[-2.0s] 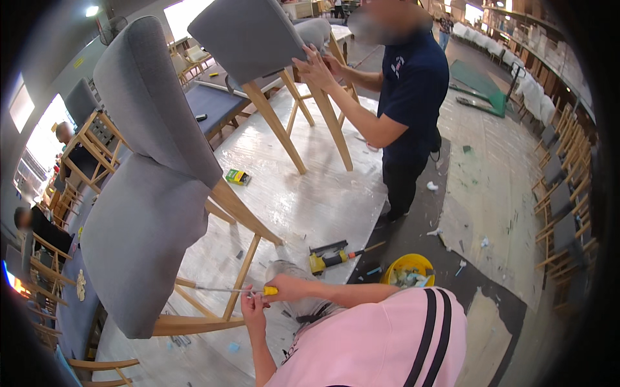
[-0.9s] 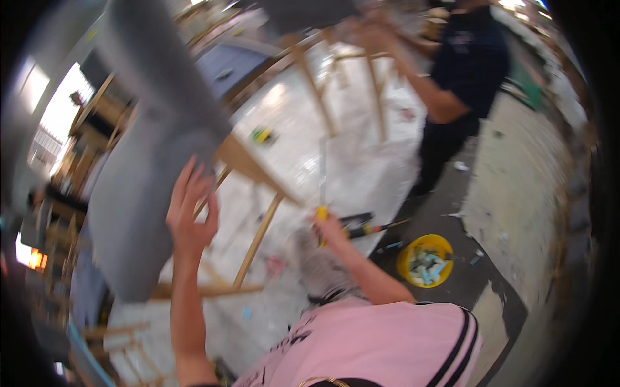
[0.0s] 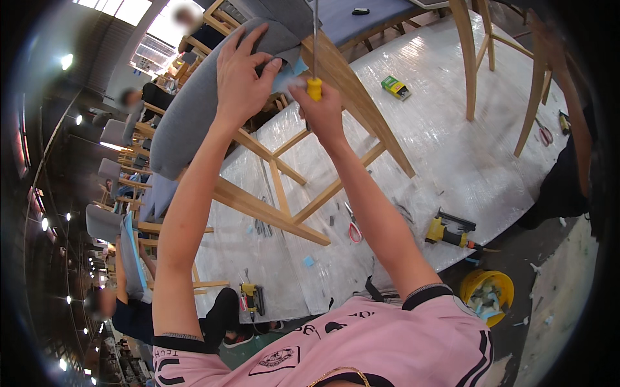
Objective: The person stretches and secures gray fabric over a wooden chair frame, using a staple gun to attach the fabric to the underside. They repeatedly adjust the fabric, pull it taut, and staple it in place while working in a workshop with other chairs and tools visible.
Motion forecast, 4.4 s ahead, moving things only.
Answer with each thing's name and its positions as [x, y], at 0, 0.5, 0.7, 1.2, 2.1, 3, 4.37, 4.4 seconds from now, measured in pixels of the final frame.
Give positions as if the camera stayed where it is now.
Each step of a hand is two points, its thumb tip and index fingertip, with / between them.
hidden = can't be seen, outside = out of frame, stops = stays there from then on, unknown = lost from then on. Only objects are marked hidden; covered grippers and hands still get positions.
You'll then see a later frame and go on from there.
long yellow-handled screwdriver: [315, 63] [298, 50] [306, 64] [306, 129] [300, 153] [300, 152] [275, 147] [280, 144]
wooden chair with gray upholstery: [257, 102] [254, 102] [253, 99] [253, 95] [260, 104] [263, 114] [273, 112] [273, 110]
left hand: [277, 64]/[272, 62] [282, 70]/[277, 66] [274, 60]/[268, 56] [266, 55]/[259, 50] [275, 79]/[271, 72] [285, 103]/[289, 88] [306, 88]/[265, 32] [301, 85]/[261, 32]
right hand: [292, 90]/[293, 91] [275, 74]/[279, 78] [289, 85]/[293, 88] [309, 138]/[305, 152] [296, 163]/[293, 176] [294, 158]/[291, 166] [274, 147]/[259, 159] [276, 148]/[261, 160]

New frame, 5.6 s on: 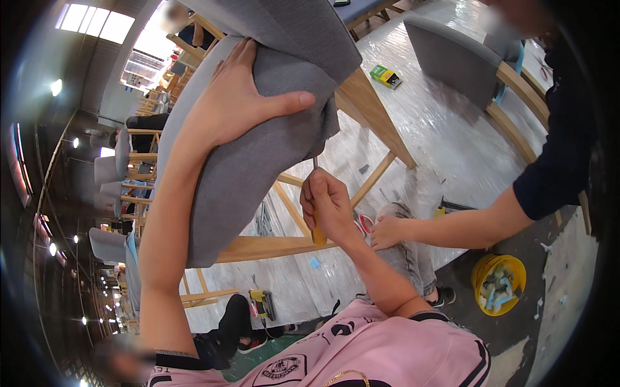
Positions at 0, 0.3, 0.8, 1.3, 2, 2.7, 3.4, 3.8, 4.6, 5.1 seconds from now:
long yellow-handled screwdriver: [316, 172] [334, 169] [302, 177] [296, 182] [323, 164] [360, 208] [444, 43] [450, 35] [479, 103] [445, 208]
wooden chair with gray upholstery: [271, 135] [272, 137] [270, 142] [274, 139] [270, 139] [277, 141] [280, 126] [283, 126] [296, 125] [259, 169]
left hand: [304, 107]/[254, 43] [307, 107]/[252, 42] [310, 101]/[261, 40] [309, 105]/[260, 40] [311, 101]/[262, 37] [307, 98]/[259, 36] [306, 96]/[254, 39] [305, 93]/[256, 37] [319, 80]/[285, 31] [315, 84]/[270, 40]
right hand: [317, 173]/[308, 199] [330, 169]/[331, 199] [308, 169]/[294, 198] [303, 176]/[287, 203] [326, 156]/[321, 192] [352, 190]/[352, 211] [455, 20]/[417, 55] [484, 33]/[428, 33] [459, 82]/[450, 111] [430, 206]/[432, 221]

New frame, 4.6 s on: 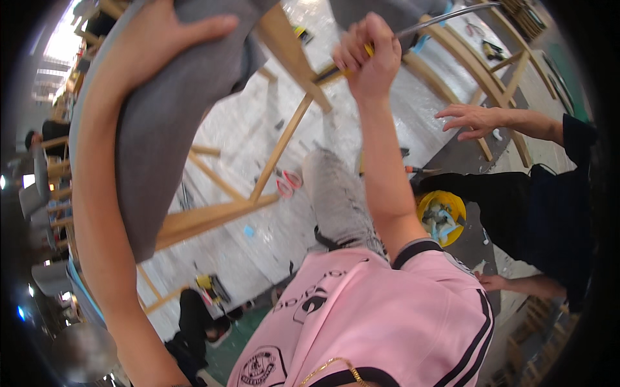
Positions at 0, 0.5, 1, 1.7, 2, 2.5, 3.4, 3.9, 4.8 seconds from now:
long yellow-handled screwdriver: [399, 35] [368, 147] [376, 159] [489, 195] [454, 132] [415, 91] hidden hidden [283, 204]
wooden chair with gray upholstery: [199, 82] [164, 140] [161, 159] [188, 91] [172, 89] [176, 87] [171, 77] [171, 77] [174, 90]
left hand: [222, 28]/outside [220, 25]/outside [222, 21]/[173, 19] [214, 24]/outside [178, 44]/[156, 2] [104, 109]/[99, 79] [174, 64]/[170, 15] unknown
right hand: [376, 17]/[367, 44] [352, 147]/[358, 161] [360, 154]/[366, 175] [496, 171]/[481, 196] [415, 110]/[424, 143] [385, 87]/[393, 94] [425, 146]/[436, 159] [386, 164]/[404, 176] [247, 162]/[259, 184]

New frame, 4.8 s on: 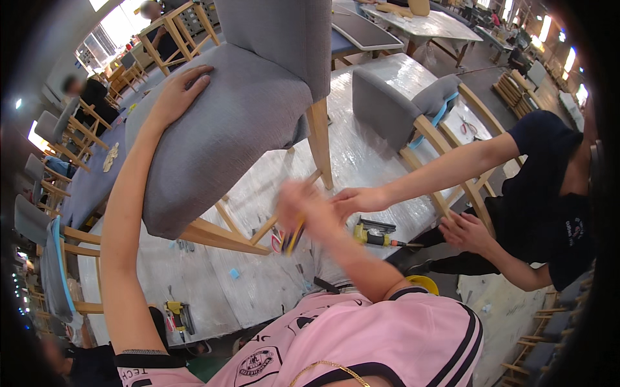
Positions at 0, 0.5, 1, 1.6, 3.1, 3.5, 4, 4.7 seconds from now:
long yellow-handled screwdriver: [302, 215] [377, 72] [353, 51] [469, 94] [469, 94] [469, 94] [469, 94] hidden
wooden chair with gray upholstery: [247, 126] [255, 123] [258, 123] [250, 121] [205, 91] [199, 73] [201, 69] [200, 75]
left hand: [207, 78]/[210, 68] [200, 78]/[204, 68] [206, 75]/[210, 66] [191, 86]/[196, 76] [146, 140]/[116, 146] [157, 130]/[138, 133] [152, 127]/[132, 131] [160, 127]/[141, 132]
right hand: [284, 188]/[284, 207] [413, 49]/[392, 80] [395, 37]/[378, 56] [467, 201]/[458, 202] [300, 165]/[307, 142] [329, 240]/[334, 224] stops

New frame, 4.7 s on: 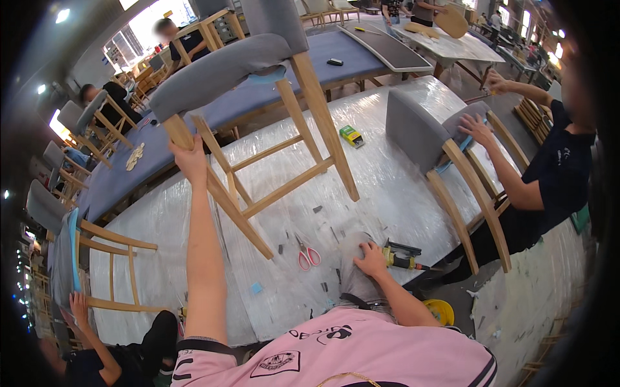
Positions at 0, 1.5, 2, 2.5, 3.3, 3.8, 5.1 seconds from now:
long yellow-handled screwdriver: hidden [441, 202] [454, 188] [446, 102] [355, 93] [349, 157] [307, 132]
wooden chair with gray upholstery: [242, 85] [244, 88] [243, 88] [243, 98] [243, 105] [240, 99] [232, 107]
left hand: [195, 134]/[174, 136] [194, 139]/[172, 142] [194, 143]/[171, 144] [195, 159]/[171, 157] [194, 169]/[168, 169] [196, 164]/[171, 162] [203, 158]/[175, 152]
right hand: [354, 259]/[360, 245] [450, 207]/[464, 194] [423, 193]/[427, 188] [394, 83]/[412, 71] [316, 71]/[337, 67] [347, 180]/[359, 175] [345, 131]/[337, 136]

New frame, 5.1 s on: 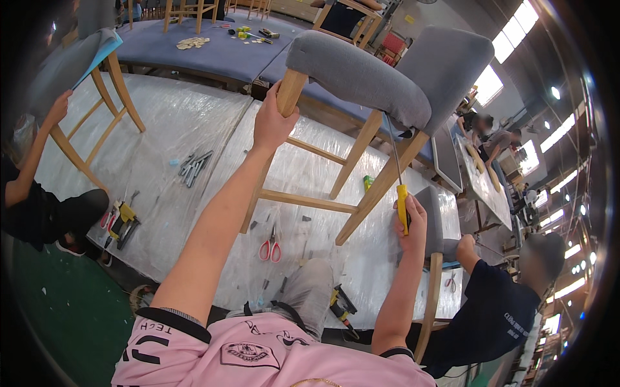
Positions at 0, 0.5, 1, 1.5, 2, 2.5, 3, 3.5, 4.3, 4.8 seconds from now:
long yellow-handled screwdriver: [399, 176] [393, 169] [398, 150] [393, 131] [392, 133] [390, 145] [391, 143] [393, 140] [401, 133] [400, 117]
wooden chair with gray upholstery: [358, 102] [362, 92] [357, 84] [355, 80] [357, 79] [359, 80] [361, 86] [357, 86] [349, 93] [349, 84]
left hand: [296, 109]/[279, 81] [296, 105]/[282, 77] [300, 96]/[286, 69] [299, 83]/[285, 61] [299, 83]/[285, 61] [300, 88]/[286, 64] [297, 87]/[283, 64] [298, 84]/[283, 62] [299, 79]/[286, 58] [302, 73]/[292, 54]
right hand: [411, 195]/[400, 192] [402, 194]/[395, 184] [398, 172]/[404, 162] [393, 152]/[400, 142] [389, 156]/[395, 144] [385, 173]/[398, 158] [386, 171]/[400, 156] [388, 163]/[400, 148] [399, 148]/[396, 144] [403, 131]/[399, 129]

